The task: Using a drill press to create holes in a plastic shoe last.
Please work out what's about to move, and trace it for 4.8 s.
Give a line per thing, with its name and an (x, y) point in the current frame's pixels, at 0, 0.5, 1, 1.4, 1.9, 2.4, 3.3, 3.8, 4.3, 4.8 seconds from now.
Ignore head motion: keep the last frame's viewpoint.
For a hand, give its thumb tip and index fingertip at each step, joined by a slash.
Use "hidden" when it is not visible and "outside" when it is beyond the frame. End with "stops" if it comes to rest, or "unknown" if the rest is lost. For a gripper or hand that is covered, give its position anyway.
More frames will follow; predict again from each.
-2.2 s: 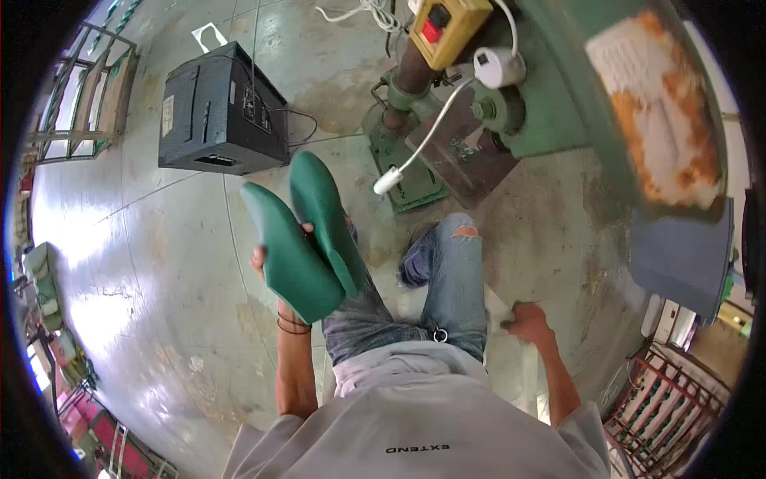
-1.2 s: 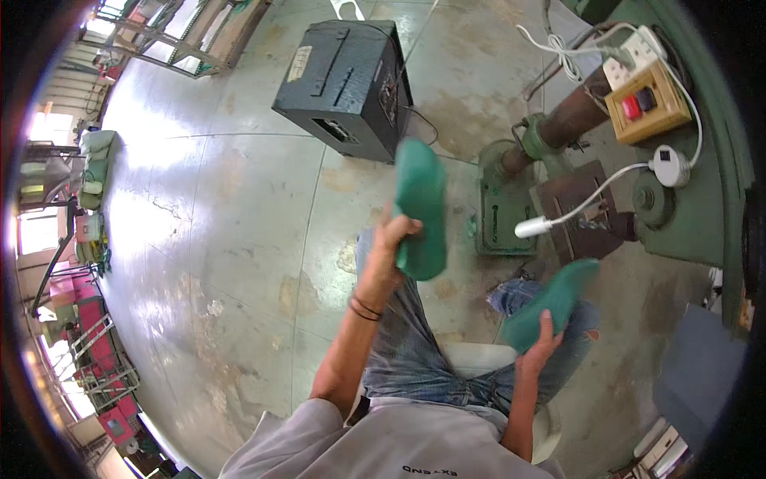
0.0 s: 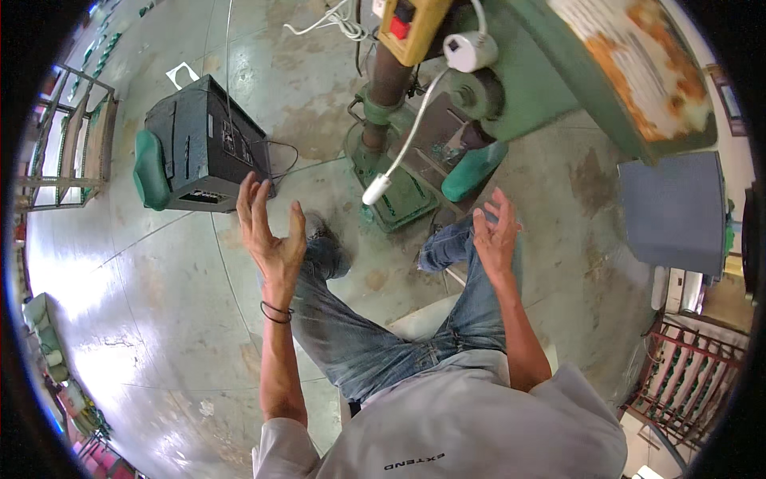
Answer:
chuck key on a black cord: hidden hidden hidden hidden hidden (536, 210) (502, 177) (504, 178) (493, 175) hidden
metal table lock lever: (353, 108) (353, 108) (353, 108) (353, 108) (353, 108) (353, 108) (349, 117) stops
left hand: (293, 201)/(272, 178) (287, 309)/(267, 296) (339, 393)/(313, 385) (407, 53)/(369, 16) (440, 188)/(427, 166) (466, 243)/(460, 230) (326, 128)/(330, 127) (317, 110)/(320, 110) (318, 107)/(309, 119) (372, 197)/(368, 192)
right hand: (481, 209)/(496, 189) (496, 81)/(489, 79) (490, 106)/(491, 106) (535, 112)/(537, 110) (576, 163)/(571, 152) (533, 213)/(530, 196) (505, 163)/(486, 170) (502, 168)/(491, 176) (492, 163)/(480, 169) (449, 144)/(442, 133)

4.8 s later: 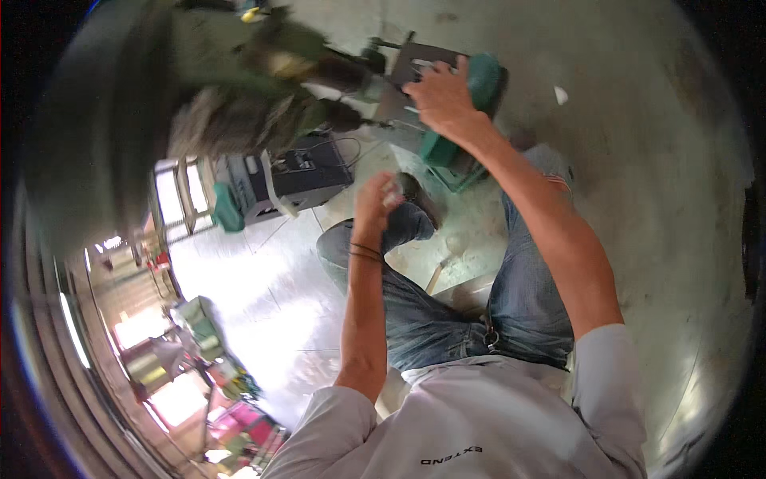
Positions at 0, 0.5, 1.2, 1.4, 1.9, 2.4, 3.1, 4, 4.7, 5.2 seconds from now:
chuck key on a black cord: hidden hidden (414, 95) (414, 95) (414, 95) (414, 95) hidden (425, 50) (388, 109) (381, 109)
metal table lock lever: (336, 114) (329, 112) (342, 105) (338, 110) (372, 96) (334, 101) (350, 109) stops
left hand: (383, 178)/(386, 171) (377, 185)/(365, 176) (367, 130)/(366, 140) (377, 127)/(376, 131) (382, 117)/(378, 125) (325, 138)/(318, 138) (382, 150)/(376, 146) (480, 141)/(471, 123) (357, 89)/(352, 84) (346, 102)/(349, 91)
right hand: (424, 98)/(415, 89) (370, 122)/(368, 129) (346, 75)/(343, 91) (341, 80)/(338, 96) (397, 98)/(392, 98) (340, 85)/(339, 94) (421, 199)/(425, 194) (442, 53)/(432, 58) (406, 101)/(404, 99) (388, 108)/(397, 103)

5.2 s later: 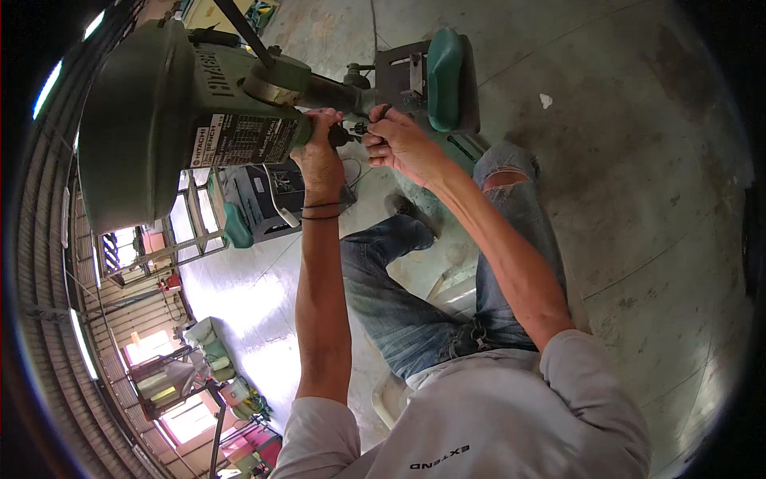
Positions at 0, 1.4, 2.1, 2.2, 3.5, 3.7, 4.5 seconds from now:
chuck key on a black cord: (363, 129) (363, 146) (362, 145) (358, 144) (424, 154) (422, 155) (401, 117)
large twist drill bit: (359, 140) hidden hidden hidden hidden (375, 140) hidden
black drill chuck: (337, 135) (313, 145) (307, 144) (306, 146) (324, 140) stops
left hand: (335, 125)/(336, 115) (385, 142)/(339, 132) (353, 133)/(336, 130) (354, 135)/(336, 128) (322, 102)/(361, 103) (348, 114)/(385, 119) (266, 209)/(263, 206)
right hand: (369, 128)/(376, 123) (350, 176)/(355, 158) (358, 186)/(348, 161) (354, 183)/(348, 160) (407, 165)/(438, 164) (406, 161)/(425, 166) (414, 134)/(400, 122)

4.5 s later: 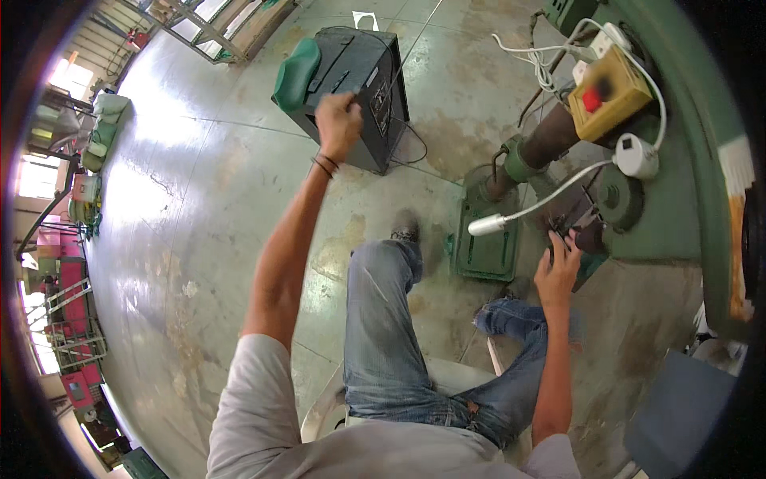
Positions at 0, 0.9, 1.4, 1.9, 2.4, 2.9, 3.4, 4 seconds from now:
large twist drill bit: hidden (473, 246) (492, 236) hidden hidden hidden hidden hidden
thin twist drill bit: hidden hidden hidden hidden hidden (486, 273) (553, 230) hidden
black drill chuck: (591, 237) (591, 237) (591, 237) (591, 237) (591, 237) (591, 237) (576, 227) (564, 214)
left hand: (357, 105)/(356, 98) (475, 205)/(465, 193) (434, 145)/(430, 145) (380, 132)/(375, 123) (328, 107)/(327, 101) (479, 279)/(489, 268) (580, 248)/(591, 221) (572, 290)/(582, 263)
right hand: (551, 251)/(556, 234) (475, 241)/(470, 235) (491, 233)/(490, 234) (462, 259)/(461, 259) (455, 313)/(455, 303) (487, 281)/(489, 270) (550, 237)/(552, 225) (554, 230)/(551, 218)

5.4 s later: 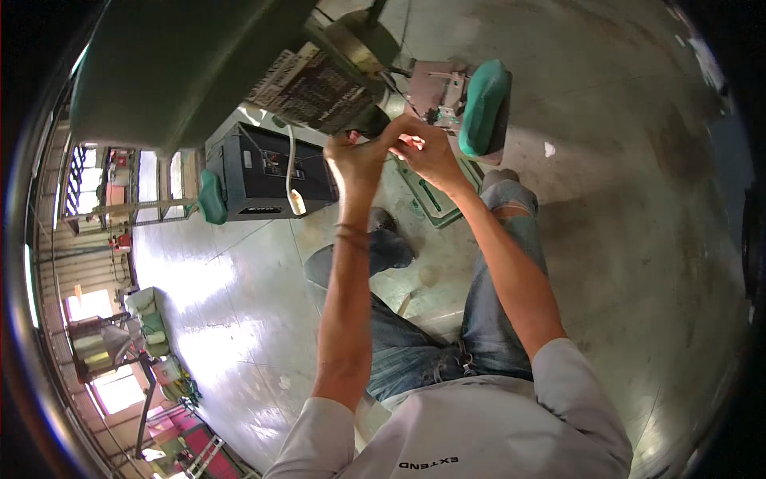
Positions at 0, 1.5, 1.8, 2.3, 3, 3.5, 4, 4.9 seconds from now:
left hand: (395, 126)/(383, 115) (391, 120)/(375, 109) (397, 120)/(384, 120) (399, 127)/(377, 106) (409, 119)/(389, 103) (396, 101)/(371, 95) (409, 113)/(403, 101) (405, 114)/(397, 100)

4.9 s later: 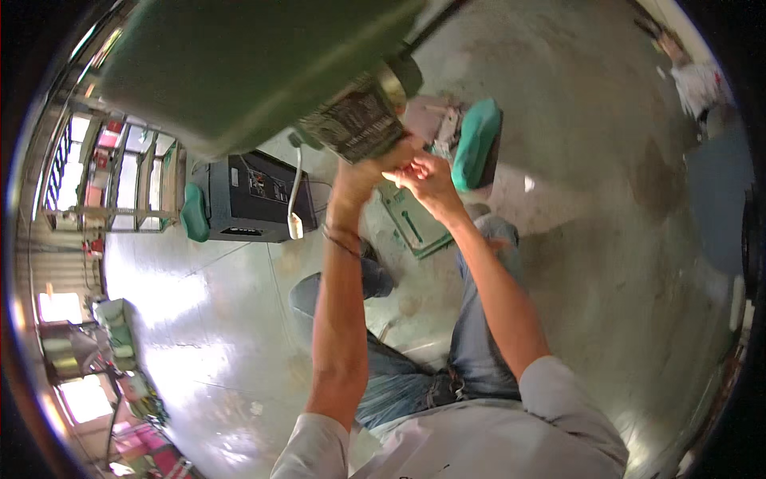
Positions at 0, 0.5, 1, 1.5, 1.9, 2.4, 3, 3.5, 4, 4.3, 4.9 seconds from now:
black drill chuck: hidden (386, 142) (386, 158) (384, 153) (385, 157) (385, 149) (384, 159) (383, 159) (383, 160) (378, 149) (386, 155)
left hand: (409, 146)/(401, 132) (408, 141)/(402, 117) (404, 134)/(393, 116) (391, 120)/(379, 117) (402, 140)/(397, 119) (406, 138)/(399, 122) (396, 133)/(394, 117) (398, 127)/(390, 110) (404, 136)/(398, 114) (395, 127)/(377, 118) (381, 192)/(366, 173)
right hand: (389, 174)/(396, 172) (386, 170)/(389, 170) (390, 173)/(389, 170) (387, 174)/(392, 167) (383, 176)/(388, 169) (379, 173)/(385, 167) (384, 173)/(388, 168) (383, 172)/(387, 164) (389, 170)/(385, 162) (384, 174)/(386, 166) (433, 150)/(428, 137)

